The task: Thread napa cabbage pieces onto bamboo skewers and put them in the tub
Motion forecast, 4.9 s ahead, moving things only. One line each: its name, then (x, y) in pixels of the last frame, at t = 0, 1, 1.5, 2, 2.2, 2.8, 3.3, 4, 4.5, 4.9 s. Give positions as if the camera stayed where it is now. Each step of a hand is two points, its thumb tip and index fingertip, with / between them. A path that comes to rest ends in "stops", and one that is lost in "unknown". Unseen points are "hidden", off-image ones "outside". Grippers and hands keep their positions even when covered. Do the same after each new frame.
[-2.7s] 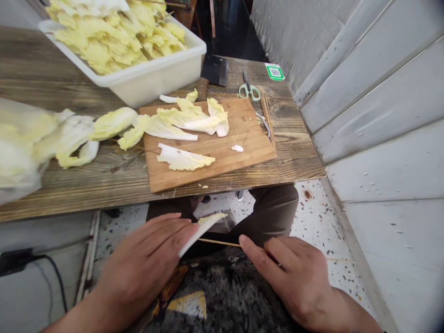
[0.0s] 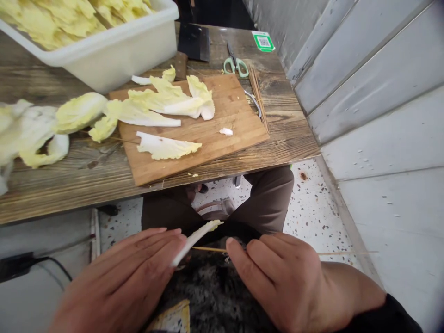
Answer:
bamboo skewer: (223, 251) (215, 253) (211, 249) (207, 237) (210, 212) (211, 222) (213, 233) (139, 224) (206, 204) (228, 205)
napa cabbage piece: hidden hidden hidden (198, 239) (198, 227) (198, 209) (204, 214) (212, 220) (225, 215) (254, 214)
napa cabbage piece: (166, 147) (166, 147) (166, 147) (166, 147) (166, 147) (166, 147) (166, 147) (166, 147) (172, 149) (174, 166)
right hand: (244, 272)/(227, 245) (238, 267)/(221, 248) (232, 264)/(217, 243) (219, 237)/(213, 238) (217, 217)/(213, 223) (222, 226)/(215, 226) (230, 240)/(222, 243) (227, 234)/(229, 244) (241, 222)/(239, 229) (276, 219)/(261, 202)

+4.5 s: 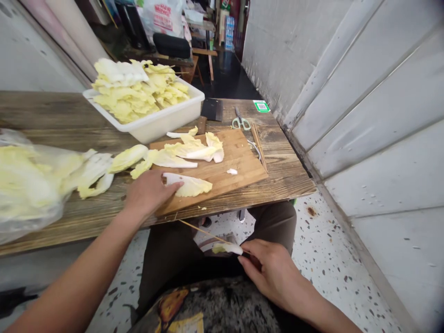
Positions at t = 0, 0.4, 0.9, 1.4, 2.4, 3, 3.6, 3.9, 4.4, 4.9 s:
bamboo skewer: (212, 236) (231, 236) (234, 244) (236, 248) (236, 248) (238, 249) (239, 252) (238, 253) (228, 267) (228, 269)
napa cabbage piece: (228, 248) (252, 246) (255, 250) (255, 251) (255, 252) (257, 254) (257, 255) (254, 255) (243, 266) (243, 269)
napa cabbage piece: (187, 185) (191, 200) (191, 221) (194, 222) (196, 223) (196, 231) (198, 237) (197, 240) (189, 249) (189, 248)
left hand: (177, 176)/(164, 180) (174, 201)/(179, 189) (166, 239)/(187, 222) (171, 237)/(192, 221) (175, 241)/(191, 223) (170, 245)/(194, 232) (173, 250)/(199, 238) (173, 253)/(198, 243) (174, 278)/(194, 243) (175, 281)/(193, 257)
right hand: (242, 256)/(240, 263) (272, 251)/(259, 234) (279, 264)/(262, 244) (277, 263)/(262, 244) (277, 265)/(262, 245) (279, 267)/(264, 246) (279, 266)/(263, 249) (277, 265)/(260, 248) (267, 282)/(250, 260) (266, 286)/(248, 262)

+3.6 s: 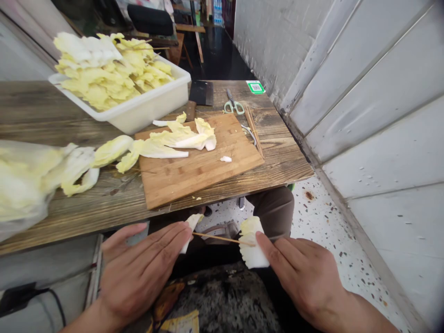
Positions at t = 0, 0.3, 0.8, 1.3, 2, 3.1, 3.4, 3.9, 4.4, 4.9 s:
bamboo skewer: (233, 240) (233, 241) (223, 256) (223, 257) (220, 260) (211, 261) (200, 235) (186, 199) (176, 243) (209, 225)
napa cabbage piece: (253, 242) (250, 242) (239, 253) (238, 256) (236, 258) (226, 258) (222, 246) (219, 204) (222, 242) (215, 217)
napa cabbage piece: (191, 228) (191, 231) (182, 240) (183, 239) (178, 250) (193, 261) (197, 248) (203, 226) (197, 248) (195, 220)
left hand: (165, 242)/(189, 230) (167, 245)/(192, 233) (168, 269)/(187, 234) (170, 272)/(188, 247) (155, 276)/(172, 259) (165, 282)/(202, 257) unknown
right hand: (274, 252)/(259, 235) (272, 251)/(256, 235) (262, 267)/(245, 247) (262, 271)/(244, 249) (258, 272)/(242, 252) (245, 266)/(232, 251) (227, 242)/(221, 243) (224, 209)/(236, 223) (233, 241)/(219, 228) (230, 230)/(222, 215)

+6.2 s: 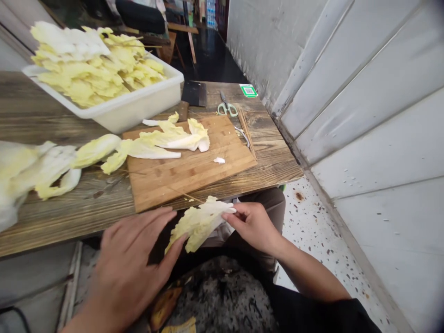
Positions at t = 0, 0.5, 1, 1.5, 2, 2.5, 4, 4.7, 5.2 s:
bamboo skewer: (194, 199) (194, 196) (184, 200) (222, 173) (228, 169) (222, 188) (221, 229) (223, 239) (224, 242)
napa cabbage piece: (212, 217) (211, 216) (203, 221) (221, 181) (226, 181) (227, 200) (245, 228) (250, 236) (253, 240)
napa cabbage piece: (198, 225) (200, 218) (197, 212) (213, 178) (218, 178) (219, 198) (226, 232) (231, 241) (233, 244)
napa cabbage piece: (151, 151) (151, 151) (151, 151) (151, 151) (158, 151) (168, 153) (183, 206) (190, 216) (192, 219)
left hand: (179, 234)/(178, 216) (204, 224)/(208, 223) (206, 213)/(208, 213) (172, 193)/(173, 186) (160, 160)/(166, 158) (167, 141)/(166, 155) (153, 226)/(172, 208) (169, 236)/(187, 223) (163, 241)/(188, 229)
right hand: (222, 213)/(238, 226) (222, 212)/(230, 222) (218, 220)/(216, 226) (241, 198)/(234, 203) (246, 199)/(241, 208) (246, 206)/(237, 196) (258, 244)/(243, 227) (261, 253)/(246, 237) (263, 252)/(249, 238)

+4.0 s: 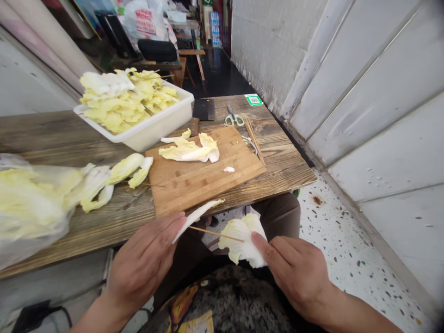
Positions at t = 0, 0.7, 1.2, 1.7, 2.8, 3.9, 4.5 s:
bamboo skewer: (232, 238) (234, 247) (236, 251) (233, 252) (220, 253) hidden hidden
napa cabbage piece: (255, 237) (261, 245) (264, 249) (255, 244) (238, 240) (239, 184) (237, 186)
napa cabbage piece: (237, 240) (242, 250) (245, 253) (238, 251) (224, 246) (230, 190) (233, 193)
napa cabbage piece: (196, 216) (204, 225) (206, 228) hidden hidden (233, 203) (236, 202)
left hand: (172, 235)/(187, 219) (185, 244)/(201, 232) (180, 249)/(201, 237) unknown
right hand: (268, 253)/(254, 236) (272, 262)/(258, 246) (275, 262)/(260, 247) (264, 263)/(250, 246) (244, 268)/(232, 246) (256, 194)/(264, 207) (256, 198)/(260, 205)

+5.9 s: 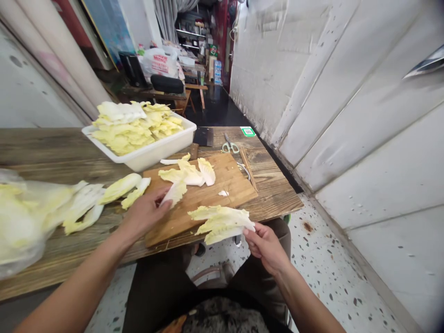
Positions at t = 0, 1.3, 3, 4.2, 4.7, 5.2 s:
bamboo skewer: hidden (218, 256) (222, 268) (216, 299) (212, 291) (220, 279)
napa cabbage piece: (225, 215) (243, 257) (251, 263) (241, 287) (239, 271) (234, 268)
napa cabbage piece: (221, 223) (227, 259) (236, 268) (227, 294) (227, 284) (221, 280)
napa cabbage piece: (222, 233) (207, 265) (216, 271) (212, 302) (212, 291) (207, 280)
small napa cabbage piece: (176, 191) (187, 233) (189, 247) hidden hidden hidden
left hand: (176, 198)/(175, 188) (162, 249)/(184, 232) (156, 273)/(186, 252) unknown
right hand: (243, 229)/(247, 235) (256, 268)/(244, 253) (265, 284)/(249, 263) (254, 307)/(239, 284) (252, 308)/(234, 278) (244, 298)/(228, 274)

